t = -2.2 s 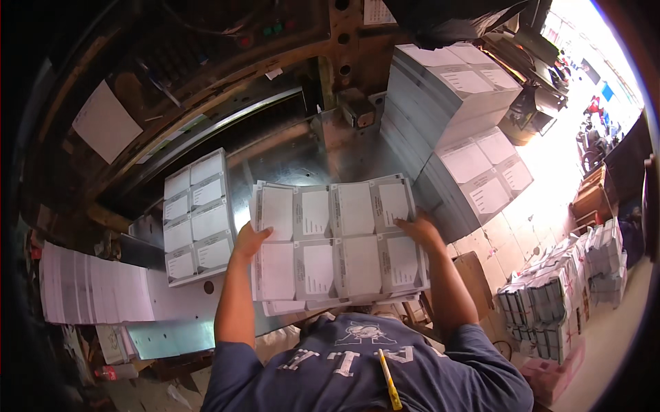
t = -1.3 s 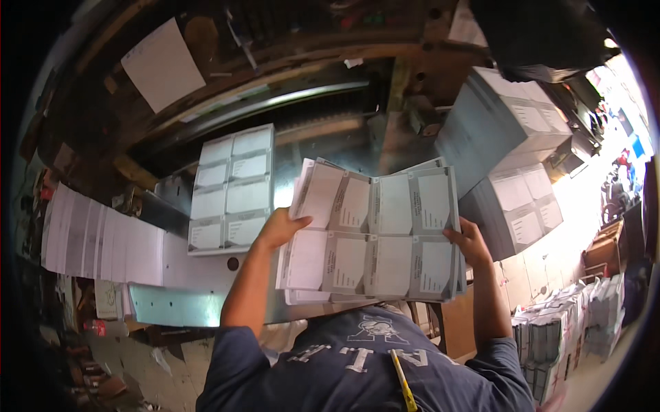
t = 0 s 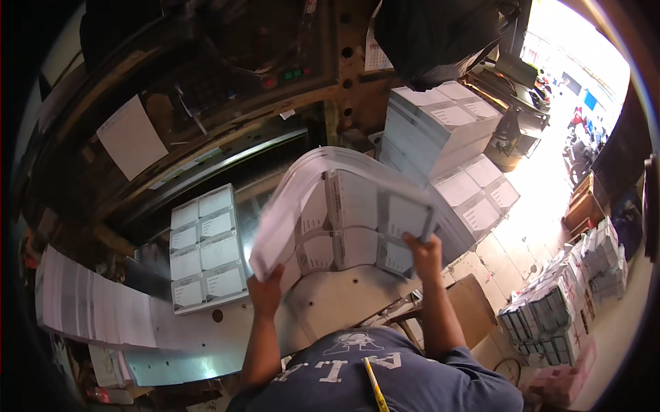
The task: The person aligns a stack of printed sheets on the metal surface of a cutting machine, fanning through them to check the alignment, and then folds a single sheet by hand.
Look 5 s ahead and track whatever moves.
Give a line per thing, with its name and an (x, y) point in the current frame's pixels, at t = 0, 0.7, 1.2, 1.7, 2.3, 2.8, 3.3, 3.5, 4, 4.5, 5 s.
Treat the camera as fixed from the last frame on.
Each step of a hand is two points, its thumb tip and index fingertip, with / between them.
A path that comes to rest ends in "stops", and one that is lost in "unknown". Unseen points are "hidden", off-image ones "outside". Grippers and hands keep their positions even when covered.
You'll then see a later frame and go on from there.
stack of printed sheets: (338, 221) (338, 251) (340, 250) (342, 248) (339, 249) (337, 251) (334, 235) (334, 244) (332, 238) (334, 242) (333, 245)
left hand: (273, 270)/(262, 262) (258, 291)/(244, 269) (259, 288)/(243, 269) (257, 288)/(241, 267) (258, 289)/(242, 268) (258, 288)/(244, 268) (252, 261)/(241, 248) (253, 270)/(242, 252) (254, 270)/(241, 253) (253, 274)/(241, 255) (254, 277)/(242, 258)
right hand: (406, 235)/(407, 229) (414, 249)/(419, 226) (437, 219)/(434, 199) (443, 198)/(442, 182) (441, 186)/(439, 181) (418, 228)/(422, 202) (406, 224)/(411, 204) (411, 234)/(418, 208) (407, 237)/(410, 217) (436, 215)/(443, 189) (437, 215)/(440, 193)

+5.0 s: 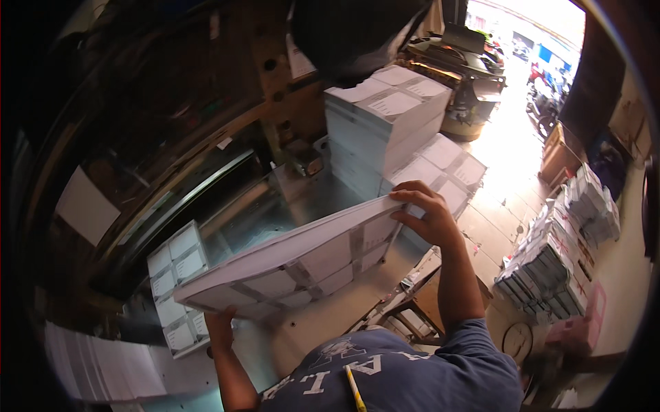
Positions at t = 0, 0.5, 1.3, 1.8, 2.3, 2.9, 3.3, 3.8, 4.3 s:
stack of printed sheets: (297, 266) (303, 269) (291, 250) (303, 269) (294, 256) (296, 253) stops
left hand: (234, 308)/(220, 291) (239, 309)/(225, 291) (250, 287)/(241, 282) (240, 319)/(227, 303) (243, 295)/(229, 278) (235, 297)/(221, 278) (233, 294)/(222, 280) (233, 284)/(219, 275) (201, 270)/(186, 251)
right hand: (396, 216)/(394, 193) (398, 217)/(406, 175) (368, 239)/(375, 226) (408, 246)/(407, 226) (380, 226)/(383, 205) (374, 228)/(374, 205) (378, 229)/(378, 208) (371, 244)/(375, 225) (369, 236)/(376, 206)

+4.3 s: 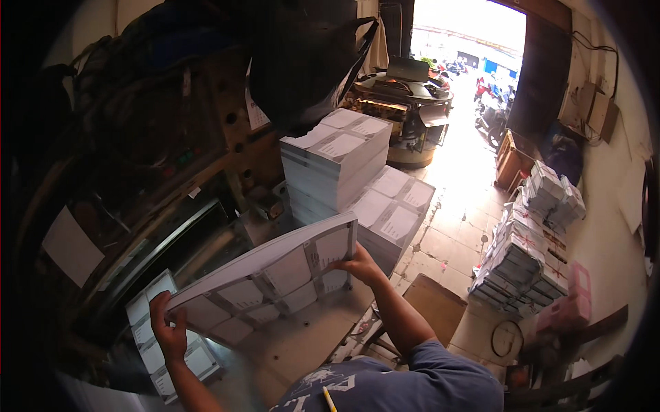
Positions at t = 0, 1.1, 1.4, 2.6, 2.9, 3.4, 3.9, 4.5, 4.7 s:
stack of printed sheets: (266, 286) (261, 274) (256, 281) (280, 291) (279, 293) (276, 292) (281, 295) (274, 294) (273, 294)
left hand: (184, 311)/(168, 294) (237, 321)/(223, 316) (204, 332)/(197, 325) (223, 330)/(209, 316) (229, 337)/(215, 322) (215, 331)/(203, 321) (227, 344)/(206, 330) stops
right hand: (332, 266)/(334, 239) (325, 286)/(329, 270) (348, 271)/(346, 263) (353, 257)/(349, 236) (352, 259)/(350, 240) (337, 255)/(336, 240) (340, 263)/(337, 246) (345, 231)/(341, 214) (343, 231)/(340, 213)

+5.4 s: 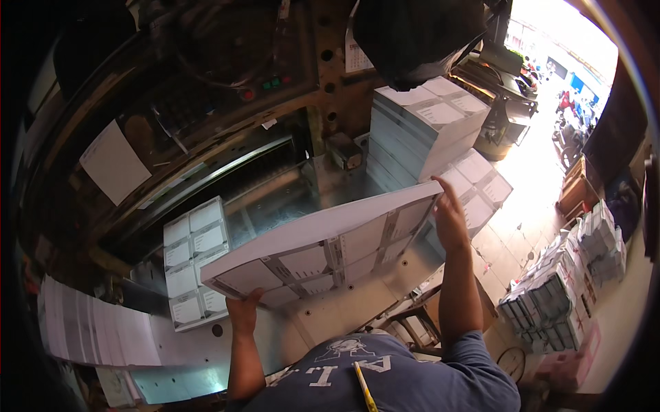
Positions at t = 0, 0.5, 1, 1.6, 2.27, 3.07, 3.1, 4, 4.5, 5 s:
stack of printed sheets: (330, 250) (328, 248) (331, 243) (339, 249) (336, 252) (336, 253) (337, 253) (349, 258) (344, 277) (324, 286)
left hand: (261, 290)/(246, 273) (258, 293)/(243, 277) (259, 284)/(242, 266) (242, 274)/(214, 250) (245, 276)/(223, 255) (247, 275)/(224, 254) (246, 277)/(225, 255) (276, 287)/(257, 265) (281, 296)/(275, 291) (282, 307)/(274, 302)
right hand: (433, 196)/(430, 184) (430, 180)/(424, 183) (405, 224)/(408, 206) (421, 235)/(421, 225) (428, 233)/(429, 213) (429, 228)/(431, 213) (429, 228)/(431, 213) (428, 228)/(430, 213) (405, 235)/(414, 227) (311, 239)/(307, 229)

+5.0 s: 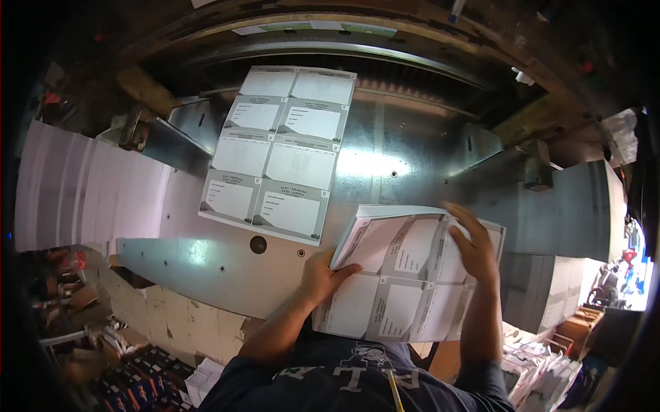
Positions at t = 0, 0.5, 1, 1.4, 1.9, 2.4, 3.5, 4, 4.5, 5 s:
stack of printed sheets: (421, 280) (419, 280) (419, 280) (418, 281) (405, 275) (399, 267) (418, 268) (422, 271) stops
left hand: (358, 268)/(349, 252) (355, 272)/(346, 252) (355, 271)/(346, 252) (360, 266)/(347, 251) (366, 258)/(351, 246) (340, 248)/(338, 236) (322, 301)/(329, 291) (324, 292)/(315, 274) (332, 290)/(322, 276) (330, 281)/(326, 278)
right hand: (452, 229)/(453, 210) (366, 202)/(367, 214) (362, 202)/(366, 207) (377, 213)/(382, 196) (378, 199)/(384, 200) (461, 163)/(426, 184) (518, 162)/(480, 182) (525, 163)/(486, 180) (518, 186)/(477, 197) (518, 189)/(478, 197)

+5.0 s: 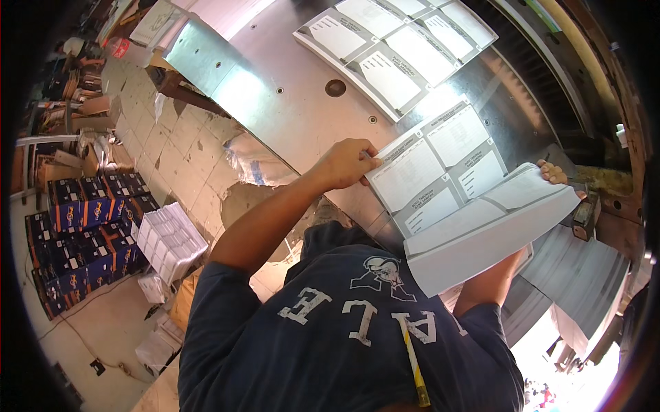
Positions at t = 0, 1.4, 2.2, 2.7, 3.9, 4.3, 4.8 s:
stack of printed sheets: (470, 211) (464, 207) (462, 196) (466, 209) (467, 203) (459, 201) (456, 182)
left hand: (380, 165)/(374, 162) (371, 149)/(367, 136) (395, 151)/(384, 145) (396, 162)/(386, 140) (391, 152)/(389, 143) (372, 123)/(376, 131) (334, 69)/(331, 78)
right hand: (574, 206)/(546, 184) (569, 172)/(548, 154) (562, 163)/(526, 159) (577, 191)/(544, 176) (574, 184)/(540, 172) (511, 91)/(488, 114) (482, 72)/(486, 87)

